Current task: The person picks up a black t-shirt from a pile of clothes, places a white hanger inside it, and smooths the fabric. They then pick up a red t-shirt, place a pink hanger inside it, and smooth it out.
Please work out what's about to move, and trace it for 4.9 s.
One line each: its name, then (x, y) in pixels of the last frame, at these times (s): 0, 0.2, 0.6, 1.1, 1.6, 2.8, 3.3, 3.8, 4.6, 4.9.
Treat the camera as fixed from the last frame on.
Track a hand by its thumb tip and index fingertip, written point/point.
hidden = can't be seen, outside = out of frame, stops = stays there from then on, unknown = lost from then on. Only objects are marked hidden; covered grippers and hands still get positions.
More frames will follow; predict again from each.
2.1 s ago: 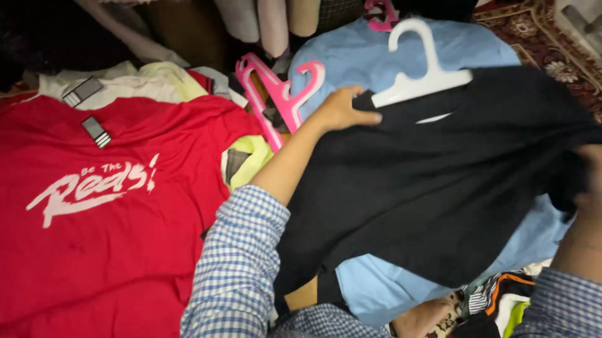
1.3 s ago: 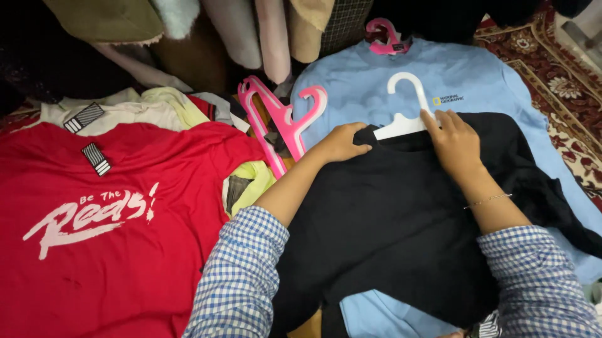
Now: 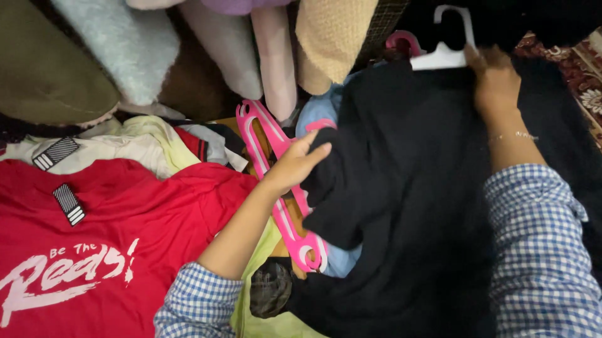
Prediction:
black t-shirt: (433, 192) (419, 179) (427, 196) (445, 219) (448, 227) (481, 274) (475, 284) (478, 248) (451, 252) (442, 238)
white plastic hanger: (446, 56) (431, 44) (418, 69) (411, 65) stops
left hand: (329, 147)/(334, 134) (322, 154)/(323, 144) (331, 197)/(322, 199) (337, 256)/(312, 206) (341, 283)/(330, 246) (382, 327)/(380, 322) outside outside (417, 269)/(402, 230) (414, 245)/(396, 207)
right hand: (475, 68)/(466, 46) (455, 53)/(453, 38) (438, 90)/(436, 75) (492, 194)/(495, 170) (545, 251)/(585, 239) unknown

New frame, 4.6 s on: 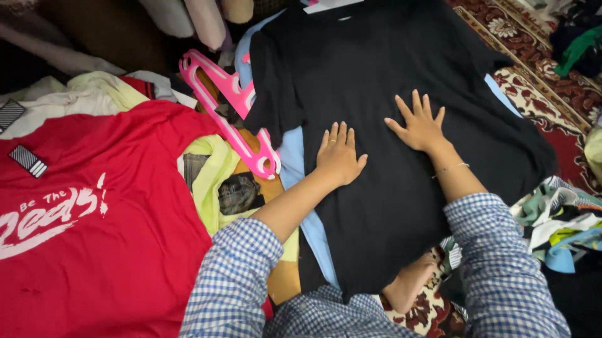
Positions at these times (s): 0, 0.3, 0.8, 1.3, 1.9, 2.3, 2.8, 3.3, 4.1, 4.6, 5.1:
black t-shirt: (390, 141) (386, 138) (398, 118) (413, 115) (391, 131) (382, 133) (385, 137) (391, 135) (402, 133) (349, 98) (349, 98)
white plastic hanger: (334, 4) (334, 4) (334, 4) (334, 4) outside outside outside stops
left hand: (365, 155)/(349, 131) (359, 136)/(341, 113) (360, 120)/(343, 97) (357, 94)/(336, 74) (357, 94)/(339, 71) (354, 90)/(336, 68) (351, 91)/(336, 73) (349, 120)/(335, 95) (346, 165)/(339, 133) (302, 181)/(305, 157) (124, 177)/(129, 168)
right hand: (387, 120)/(397, 99) (366, 95)/(378, 78) (344, 56)/(354, 42) (352, 16)/(352, 34) (367, 2)/(371, 11) (356, 3)/(356, 8) (344, 9)/(345, 24) (385, 78)/(394, 61) (453, 118)/(462, 102) (307, 125)/(306, 106) (181, 178)/(167, 166)

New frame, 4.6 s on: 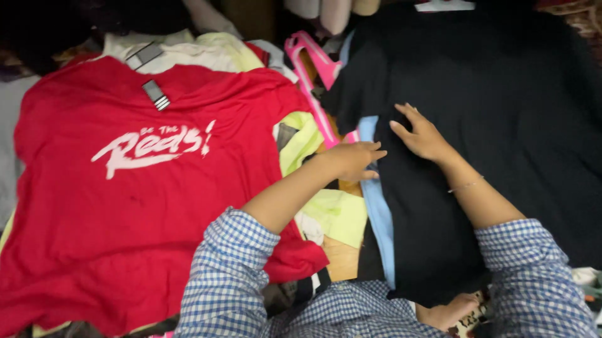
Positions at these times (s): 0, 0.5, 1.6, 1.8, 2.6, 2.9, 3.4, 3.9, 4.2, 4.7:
red printed t-shirt: (150, 183) (150, 183) (150, 183) (150, 183) (177, 186) (170, 184) (178, 184) (207, 166) (215, 155) (235, 122)
white long-sleeved shirt: (183, 58) (183, 58) (183, 58) (183, 58) (183, 58) (183, 58) (183, 58) (163, 63) (164, 61) (91, 197)
left hand: (375, 172)/(383, 151) (230, 125)/(235, 119) (38, 176)/(34, 176) (31, 175)/(29, 175) (30, 189)/(18, 173) (44, 189)/(15, 172) (33, 179)/(31, 174) (60, 141)/(56, 138) (89, 124)/(87, 120) (100, 84)/(100, 82)
right hand: (393, 122)/(396, 105) (275, 139)/(268, 125) (277, 147)/(281, 146) (275, 146)/(279, 145) (285, 134)/(286, 121) (284, 126)/(280, 115) (294, 126)/(293, 118) (337, 73)/(335, 69) (354, 61)/(354, 61) (381, 47)/(385, 47)

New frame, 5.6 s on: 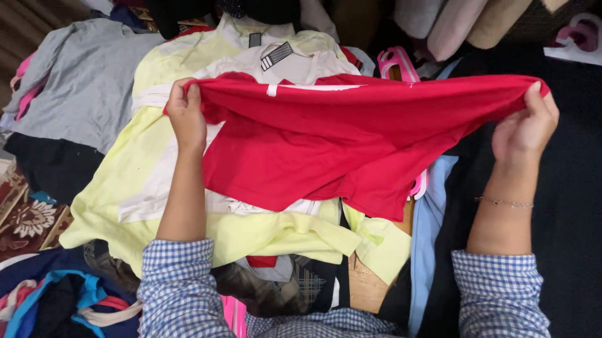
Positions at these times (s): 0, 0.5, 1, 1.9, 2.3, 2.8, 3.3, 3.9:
red printed t-shirt: (320, 127) (310, 158) (295, 182) (293, 196) (293, 196) (298, 180) (298, 182) (301, 186)
pink plastic hanger: (400, 66) (400, 66) (400, 66) (400, 66) (400, 66) (400, 66) (400, 66) (402, 96)
white long-sleeved shirt: (273, 70) (244, 87) (255, 102) (250, 104) stops
left hand: (193, 85)/(199, 86) (230, 142)/(219, 159) (220, 171)/(207, 186) (331, 157)/(327, 144) (417, 165)/(425, 139) (411, 172)/(414, 155) (411, 171)/(412, 156) (403, 134)/(386, 118)
right hand: (531, 84)/(528, 88) (436, 154)/(443, 162) (414, 224)/(418, 221) (417, 143)/(422, 137) (423, 143)/(432, 133) (426, 154)/(423, 153) (431, 142)/(444, 144) (405, 150)/(415, 136)

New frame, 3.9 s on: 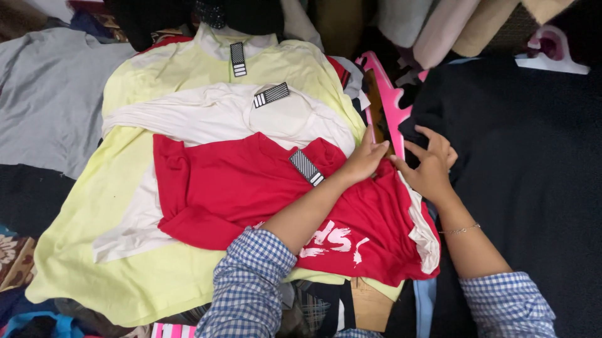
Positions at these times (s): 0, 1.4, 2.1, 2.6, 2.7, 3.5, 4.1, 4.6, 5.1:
pink plastic hanger: (393, 111) (408, 107) (417, 112) (434, 117) (451, 120) (426, 120) (425, 113) (427, 117) (433, 114)
left hand: (389, 143)/(371, 126) (396, 161)/(398, 151) (392, 162)/(398, 155) (392, 161)/(396, 153) (392, 156)/(391, 145) (361, 125)/(365, 123) (358, 122)/(362, 122) (360, 123)/(365, 123) (371, 127)/(377, 128)
right hand: (392, 159)/(402, 144) (416, 147)/(420, 137) (441, 146)/(442, 147) (474, 155)/(473, 150) (493, 156)/(494, 147) (488, 154)/(491, 136) (426, 158)/(465, 109) (410, 166)/(451, 110) (425, 163)/(456, 108)

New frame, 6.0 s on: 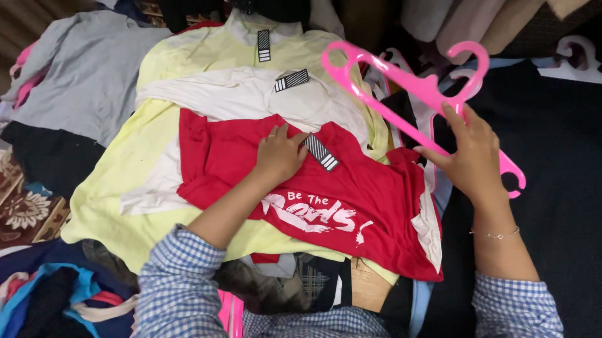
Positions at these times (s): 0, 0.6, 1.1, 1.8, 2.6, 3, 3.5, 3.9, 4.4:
red printed t-shirt: (306, 188) (312, 189) (310, 188) (309, 188) (309, 189) (310, 189) (310, 188) (304, 186) (295, 183)
pink plastic hanger: (428, 99) (427, 116) (422, 121) (418, 124) (394, 128) (386, 129) (385, 122) (362, 108) (311, 120)
left hand: (307, 144)/(307, 130) (326, 165)/(331, 156) (302, 138)/(312, 128) (282, 128)/(287, 117) (270, 143)/(275, 119) (274, 138)/(281, 109) (267, 133)/(269, 102) (270, 130)/(271, 98) (281, 132)/(282, 100)
right hand: (420, 152)/(445, 106) (422, 163)/(440, 111) (423, 169)/(433, 114) (418, 172)/(429, 115) (399, 172)/(408, 124) (384, 170)/(394, 129) (381, 161)/(396, 124) (358, 149)/(361, 103) (313, 161)/(317, 120)

